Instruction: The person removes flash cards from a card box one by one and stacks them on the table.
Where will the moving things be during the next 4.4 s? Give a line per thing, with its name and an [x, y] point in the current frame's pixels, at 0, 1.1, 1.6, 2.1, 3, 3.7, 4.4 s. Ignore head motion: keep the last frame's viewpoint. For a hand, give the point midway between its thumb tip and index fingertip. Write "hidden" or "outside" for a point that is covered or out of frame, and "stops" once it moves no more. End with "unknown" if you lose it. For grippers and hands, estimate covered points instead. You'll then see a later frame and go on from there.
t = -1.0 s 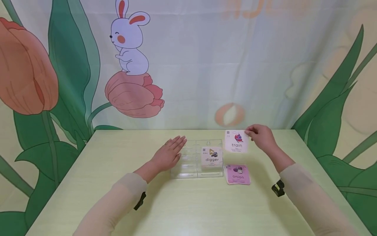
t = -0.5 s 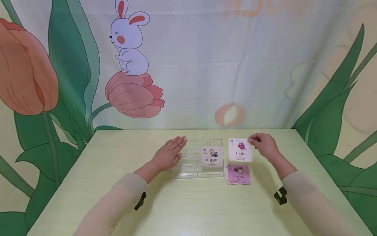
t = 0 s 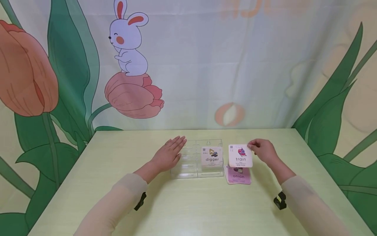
train flash card: [240, 156] [239, 168] [239, 171] [239, 172] stops
right hand: [238, 143] [236, 154] [235, 156] [235, 158] [234, 160] [234, 160] [234, 152]

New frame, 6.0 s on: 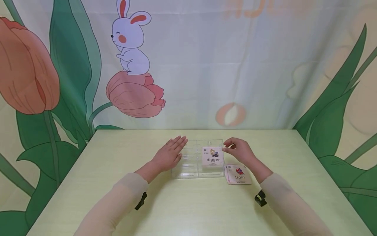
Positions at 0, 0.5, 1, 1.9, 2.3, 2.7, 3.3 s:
digger flash card: [213, 157] [213, 157] [213, 157] [213, 154] [213, 155] [213, 152] [214, 148]

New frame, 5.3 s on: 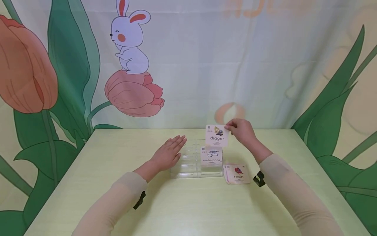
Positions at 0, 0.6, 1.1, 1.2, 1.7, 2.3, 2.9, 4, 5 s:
digger flash card: [217, 136] [224, 136] [231, 139] [233, 141] [239, 147] [239, 158] [238, 166] [235, 171] [236, 172]
right hand: [218, 126] [224, 126] [231, 128] [233, 129] [238, 136] [236, 146] [235, 152] [231, 158] [231, 159]

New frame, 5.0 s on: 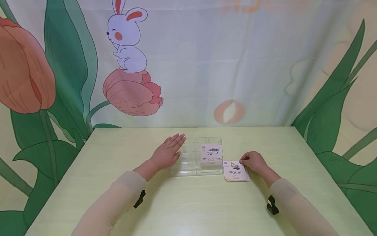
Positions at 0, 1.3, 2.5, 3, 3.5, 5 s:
right hand: [231, 157] [237, 151] [235, 139] [224, 140] [216, 142] [212, 144]

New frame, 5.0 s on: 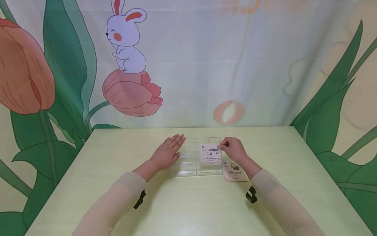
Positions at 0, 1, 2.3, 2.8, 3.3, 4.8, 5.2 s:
ambulance flash card: [211, 155] [211, 154] [212, 147] [213, 142] [213, 141] [219, 135] [224, 135]
right hand: [212, 144] [212, 143] [213, 136] [214, 132] [214, 131] [221, 126] [225, 125]

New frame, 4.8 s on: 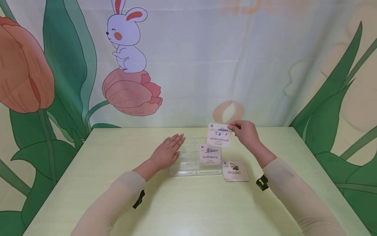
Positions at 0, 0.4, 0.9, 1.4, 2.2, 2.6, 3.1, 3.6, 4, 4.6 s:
ambulance flash card: [219, 135] [224, 135] [232, 135] [236, 143] [238, 162] [236, 167] [235, 169] stops
right hand: [220, 125] [225, 125] [232, 124] [236, 132] [236, 149] [233, 153] [231, 155] stops

